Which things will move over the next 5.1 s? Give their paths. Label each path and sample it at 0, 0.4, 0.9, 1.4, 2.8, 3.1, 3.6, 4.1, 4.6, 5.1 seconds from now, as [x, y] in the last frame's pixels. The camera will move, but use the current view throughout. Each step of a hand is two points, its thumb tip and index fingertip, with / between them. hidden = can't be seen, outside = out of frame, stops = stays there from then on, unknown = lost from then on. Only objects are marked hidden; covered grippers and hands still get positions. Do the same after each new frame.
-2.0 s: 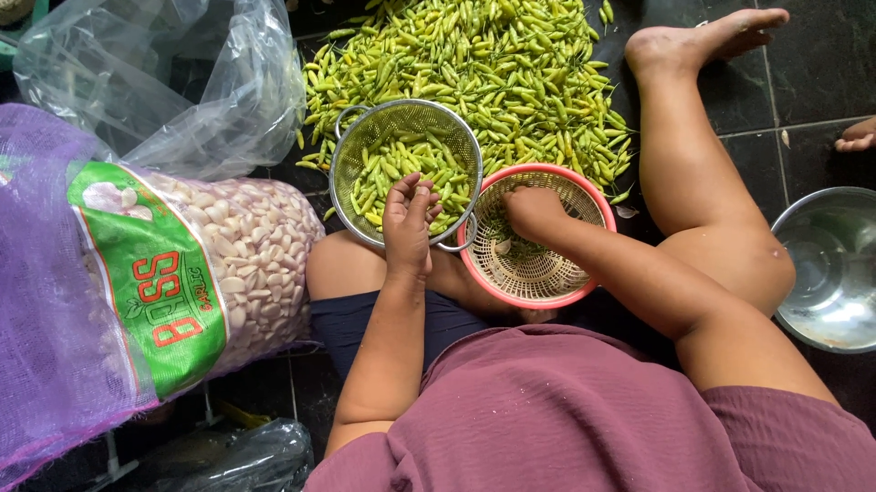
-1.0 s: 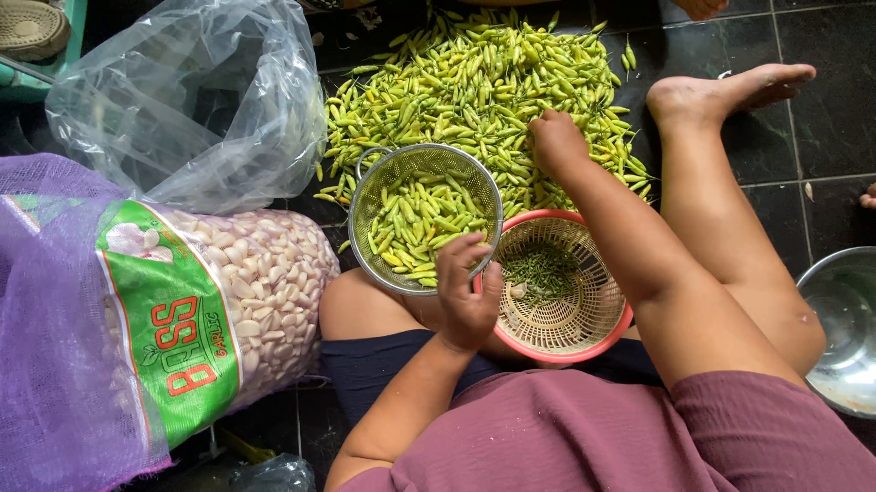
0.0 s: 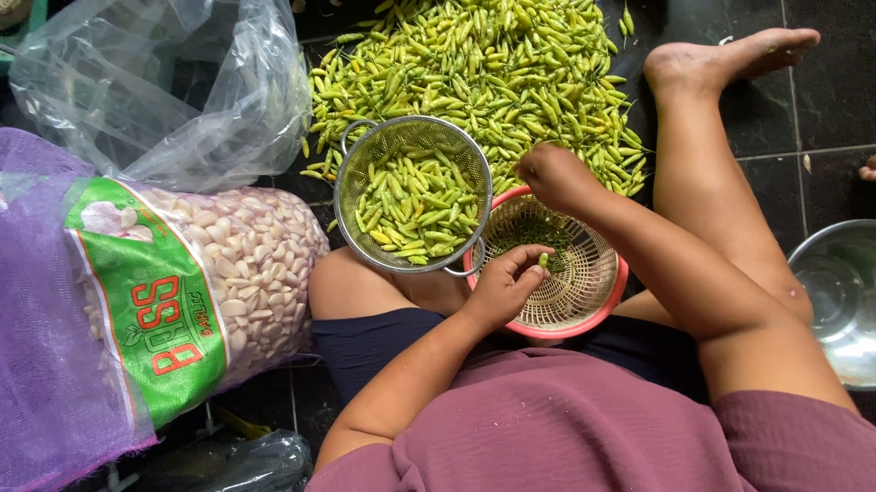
small green chili: [543, 260] [520, 269] hidden hidden hidden hidden hidden hidden hidden hidden
small green chili: hidden hidden hidden hidden hidden [533, 247] [519, 276] hidden hidden hidden
left hand: [537, 271]/[549, 253] [545, 272]/[543, 261] [549, 271]/[549, 282] [548, 269]/[556, 269] [505, 237]/[487, 208] [522, 238]/[520, 239] [528, 255]/[532, 247] [541, 259]/[541, 250] [534, 241]/[531, 231] [536, 246]/[538, 244]
right hand: [522, 175]/[523, 179] [517, 143]/[519, 140] [543, 249]/[548, 248] [514, 141]/[524, 135] [552, 153]/[556, 155] [546, 259]/[548, 263] [546, 212]/[541, 206] [535, 141]/[539, 141] [548, 253]/[548, 247] [555, 252]/[552, 259]

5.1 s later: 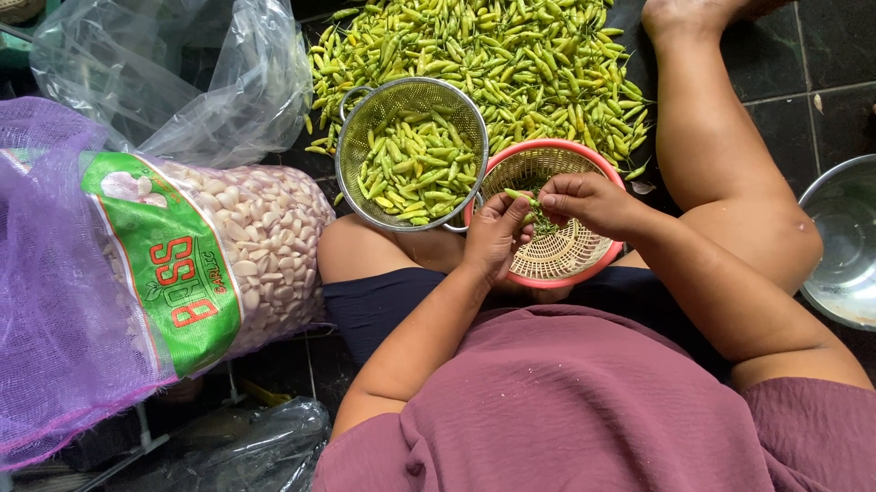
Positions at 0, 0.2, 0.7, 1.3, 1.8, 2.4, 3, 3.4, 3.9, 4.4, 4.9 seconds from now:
handful of green chilies: hidden hidden hidden hidden [512, 144] [508, 220] [493, 214] [492, 206] [485, 208] [488, 205] [518, 223]
left hand: [525, 197]/[528, 197] [525, 201]/[526, 200] [427, 170]/[408, 141] [405, 170]/[406, 165] [470, 186]/[453, 159] [494, 199]/[508, 191] [504, 204]/[505, 195] [500, 195]/[503, 187] [497, 194]/[499, 186] [504, 196]/[508, 188] [521, 207]/[521, 201]
right hand: [544, 201]/[542, 209] [539, 214]/[537, 215] [541, 173]/[543, 174] [493, 119]/[501, 110] [509, 143]/[510, 138] [512, 232]/[516, 222] [524, 218]/[519, 208] [519, 201]/[521, 199] [512, 202]/[510, 196] [526, 183]/[538, 186] [538, 159]/[534, 160]

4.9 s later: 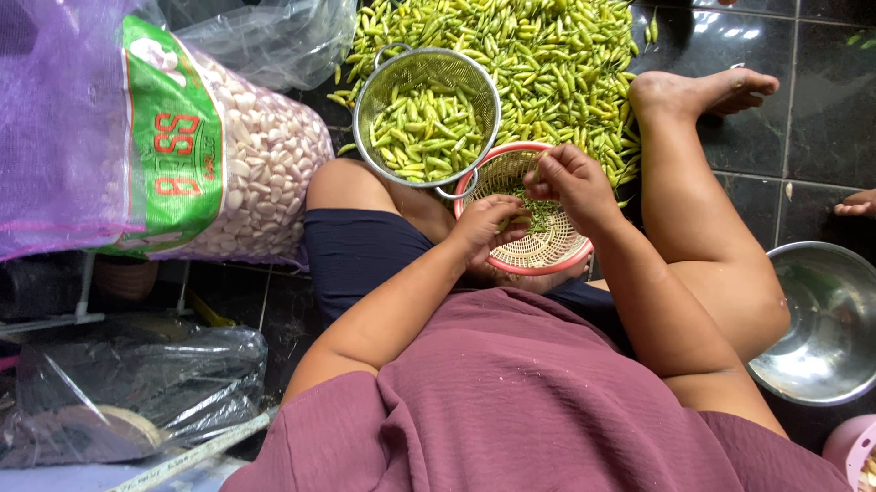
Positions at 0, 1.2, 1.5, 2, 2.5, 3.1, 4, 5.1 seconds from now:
metal mesh colander with green chilies: [427, 118] [427, 118] [427, 118] [427, 118] [427, 118] [434, 146] [312, 150] [395, 122]
handful of green chilies: [509, 220] [499, 198] [499, 204] [484, 197] [414, 131] hidden hidden hidden
left hand: [515, 205]/[516, 201] [489, 189]/[497, 188] [487, 186]/[496, 189] [512, 196]/[507, 189] [429, 129]/[427, 119] [382, 147]/[378, 156] [248, 195]/[255, 181] [366, 154]/[333, 155]
right hand: [543, 156]/[539, 158] [501, 215]/[512, 202] [521, 217]/[512, 190] [529, 182]/[530, 187] [556, 219]/[563, 222] [510, 99]/[504, 92] [393, 115]/[387, 97] [506, 120]/[504, 98]

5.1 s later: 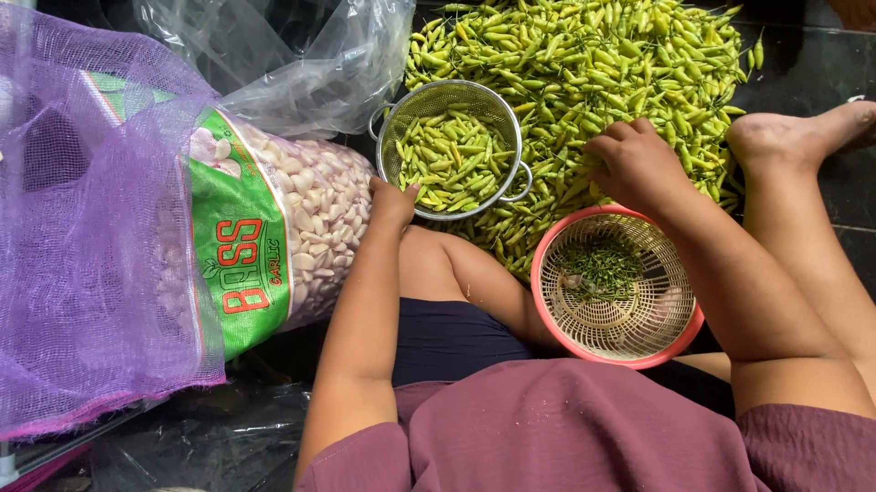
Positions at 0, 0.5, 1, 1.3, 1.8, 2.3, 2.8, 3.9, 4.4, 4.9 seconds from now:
handful of green chilies: hidden [597, 209] [593, 249] [581, 245] [572, 233] [563, 220] [571, 233] [551, 234] [571, 245] hidden
small green chili: hidden [574, 266] [574, 266] [574, 266] [574, 266] [574, 266] [574, 266] [574, 266] [593, 254] hidden
left hand: [415, 183]/[377, 181] [546, 189]/[570, 187] [592, 248]/[596, 231] [590, 249]/[583, 238] [519, 185]/[514, 197] [574, 207]/[568, 207] [587, 229]/[580, 222] [580, 237]/[570, 226] [590, 243]/[579, 242] [505, 151]/[449, 118]
right hand: [590, 176]/[590, 148] [610, 204]/[606, 187] [607, 271]/[614, 265] [622, 249]/[624, 252] [583, 201]/[599, 194] [586, 239]/[583, 239] [611, 238]/[611, 242] [584, 267]/[589, 255] [608, 268]/[603, 263] [606, 187]/[609, 177]

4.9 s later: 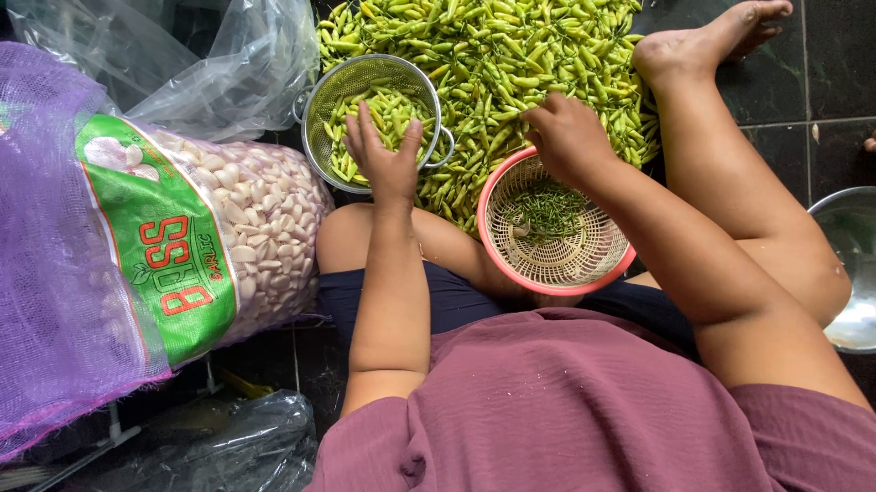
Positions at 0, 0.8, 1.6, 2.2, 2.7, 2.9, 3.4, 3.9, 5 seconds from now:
left hand: [419, 118]/[360, 99] [505, 164]/[510, 170] [504, 157]/[506, 162] [507, 170]/[506, 166] [528, 174]/[521, 172] [435, 130]/[430, 120] [476, 152]/[455, 129] [469, 147]/[474, 133] [444, 139]/[431, 109]
right hand: [526, 132]/[526, 122] [565, 185]/[572, 194] [523, 180]/[522, 175] [526, 117]/[530, 117] [525, 185]/[529, 193] [519, 162]/[523, 163] [476, 131]/[479, 130] [522, 181]/[519, 173] [521, 152]/[525, 136]

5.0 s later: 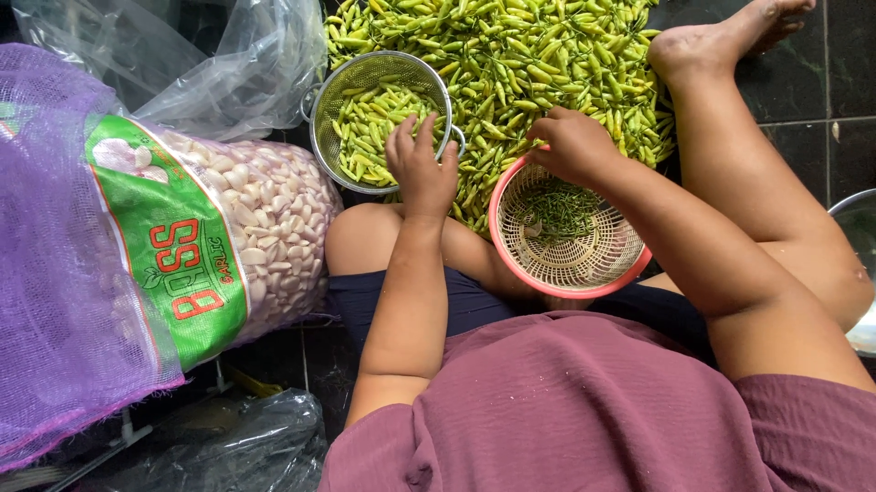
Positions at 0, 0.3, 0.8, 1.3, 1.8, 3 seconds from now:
left hand: [450, 144]/[436, 113] [502, 155]/[487, 128] [533, 179]/[527, 174] [515, 167]/[513, 167] [540, 208]/[535, 199] [482, 162]/[489, 149]
right hand: [529, 156]/[533, 139] [524, 137]/[525, 132] [558, 179]/[551, 177] [540, 171]/[542, 169] [546, 192]/[553, 196] [544, 206]/[550, 204]

